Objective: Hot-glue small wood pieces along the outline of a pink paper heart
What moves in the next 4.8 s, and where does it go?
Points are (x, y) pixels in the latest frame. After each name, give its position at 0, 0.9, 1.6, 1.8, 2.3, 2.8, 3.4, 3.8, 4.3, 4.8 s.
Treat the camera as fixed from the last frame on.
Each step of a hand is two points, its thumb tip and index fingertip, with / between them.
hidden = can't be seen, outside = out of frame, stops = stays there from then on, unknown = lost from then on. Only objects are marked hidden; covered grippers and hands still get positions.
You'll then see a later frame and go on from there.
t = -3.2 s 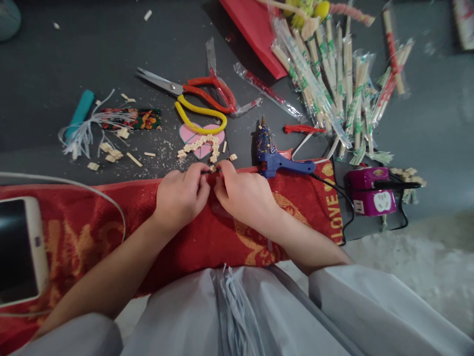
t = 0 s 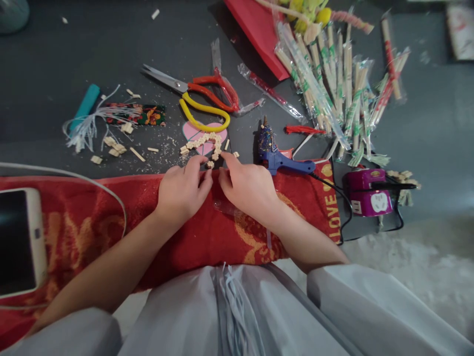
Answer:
right hand: (225, 170)/(223, 154) (223, 170)/(220, 164) (223, 171)/(220, 165) (223, 171)/(220, 165) (225, 172)/(221, 161) (227, 172)/(220, 168) (226, 175)/(215, 167) (227, 174)/(216, 168) (225, 172)/(219, 167) (225, 171)/(225, 140)

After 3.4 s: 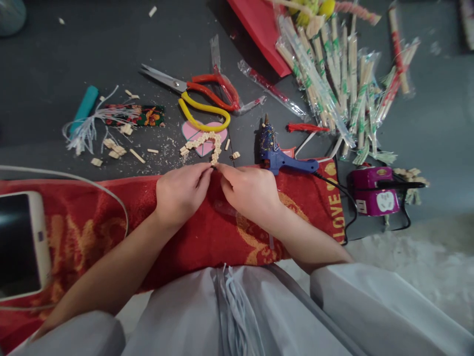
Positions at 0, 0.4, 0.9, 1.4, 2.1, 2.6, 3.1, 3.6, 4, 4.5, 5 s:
left hand: (207, 170)/(209, 167) (208, 168)/(209, 166) (208, 170)/(209, 167) (210, 168)/(209, 169) (213, 169)/(210, 176) stops
right hand: (227, 175)/(216, 167) (228, 175)/(217, 168) (226, 172)/(220, 167) (226, 171)/(225, 140) (226, 171)/(223, 142) stops

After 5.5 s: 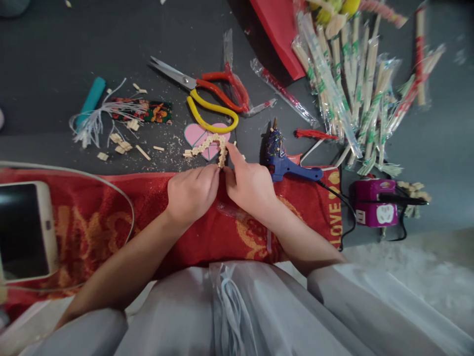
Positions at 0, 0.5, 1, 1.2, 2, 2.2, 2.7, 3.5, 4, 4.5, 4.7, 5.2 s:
blue hot glue gun: (281, 162) (281, 162) (281, 162) (281, 162) (281, 162) (280, 162) (279, 160) (262, 195) (242, 204) (239, 204) (240, 201) (240, 198)
small wood piece: (221, 165) (221, 164) (220, 163) (219, 162) (219, 162) (219, 161) (219, 162) (212, 161) stops
left hand: (216, 170)/(214, 174) (217, 172)/(213, 167) (220, 169)/(212, 162) (220, 168)/(211, 163) (218, 167)/(212, 161) (218, 167)/(212, 162) (217, 168)/(212, 162) (208, 169)/(206, 163) stops
right hand: (230, 169)/(227, 143) (230, 170)/(229, 140) (230, 174)/(232, 143) (232, 174)/(232, 147) (270, 162)/(262, 159) (287, 172)/(288, 155) (291, 173)/(291, 157) (274, 205)/(266, 184) (253, 211)/(252, 195) (246, 210)/(251, 196) (247, 208)/(250, 196) (247, 206)/(250, 193)

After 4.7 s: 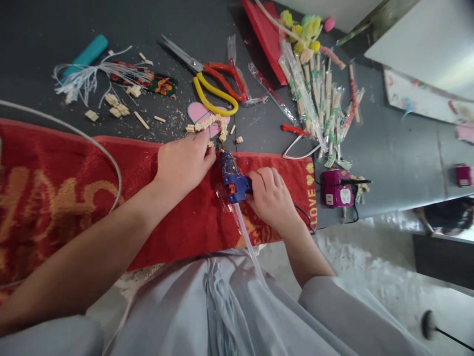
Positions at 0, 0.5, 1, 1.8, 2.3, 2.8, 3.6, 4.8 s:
blue hot glue gun: (236, 182) (235, 180) (235, 179) (236, 178) (235, 178) (263, 168) (269, 165) (269, 165)
small wood piece: (210, 144) (211, 145) (212, 144) (212, 145) (212, 145) (218, 145) stops
left hand: (207, 149)/(205, 144) (208, 149)/(205, 146) (209, 150)/(206, 145) (208, 150)/(206, 147) (208, 150)/(206, 146) (214, 150)/(209, 149) (217, 147)/(210, 147) (220, 145)/(212, 147)
right hand: (242, 188)/(244, 178) (242, 187)/(244, 176) (240, 186)/(244, 174) (241, 186)/(244, 176) (242, 186)/(246, 176) (267, 178)/(269, 163) (257, 120)/(247, 129) (231, 120)/(215, 124)

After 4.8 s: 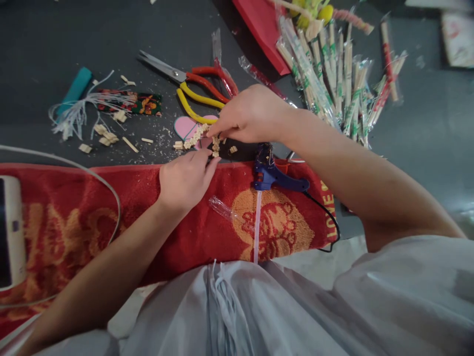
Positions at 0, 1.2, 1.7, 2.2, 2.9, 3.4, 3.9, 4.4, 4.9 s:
small wood piece: (216, 154) (209, 153) (190, 142) (186, 141) (187, 150) (184, 147) (185, 153) (185, 145) (204, 153)
curved strip of glued wood pieces: (202, 131) (198, 130) (190, 129) (187, 124) (181, 117) (181, 110) (183, 109) (190, 117) (198, 112)
left hand: (213, 158)/(207, 159) (205, 158)/(201, 157) (187, 147)/(185, 145) (183, 150)/(180, 145) (185, 159)/(186, 161) (186, 156)/(189, 147) (182, 156)/(189, 150) (182, 149)/(182, 135) (190, 156)/(190, 153)
right hand: (220, 132)/(207, 135) (218, 137)/(212, 144) (200, 131)/(193, 135) unknown

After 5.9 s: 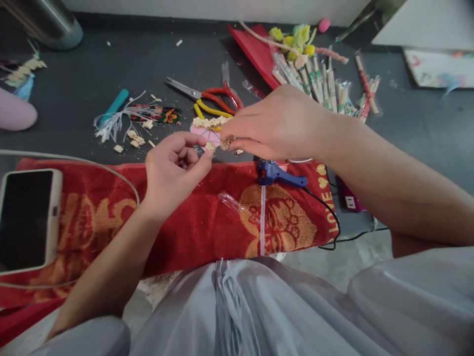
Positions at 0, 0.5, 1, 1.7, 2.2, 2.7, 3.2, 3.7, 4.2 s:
small wood piece: (210, 147) (203, 146) (203, 139) (208, 149) (215, 155) (219, 158) (213, 152) (214, 150) (197, 136)
curved strip of glued wood pieces: (214, 122) (218, 121) (218, 123) (211, 127) (209, 127) (211, 127) (216, 129) (214, 136) (216, 138)
left hand: (215, 153)/(207, 150) (209, 151)/(201, 150) (212, 141)/(204, 133) (218, 154)/(207, 146) (217, 163)/(217, 138) (217, 168)/(222, 146) (213, 159)/(216, 141) (220, 156)/(214, 142) (200, 137)/(202, 137)
right hand: (231, 138)/(228, 140) (232, 137)/(231, 139) (225, 140)/(227, 141) (226, 136)/(212, 138) (225, 139)/(215, 140) (226, 136)/(216, 139) (229, 142)/(225, 144) (223, 150)/(221, 148) (276, 175)/(282, 165)

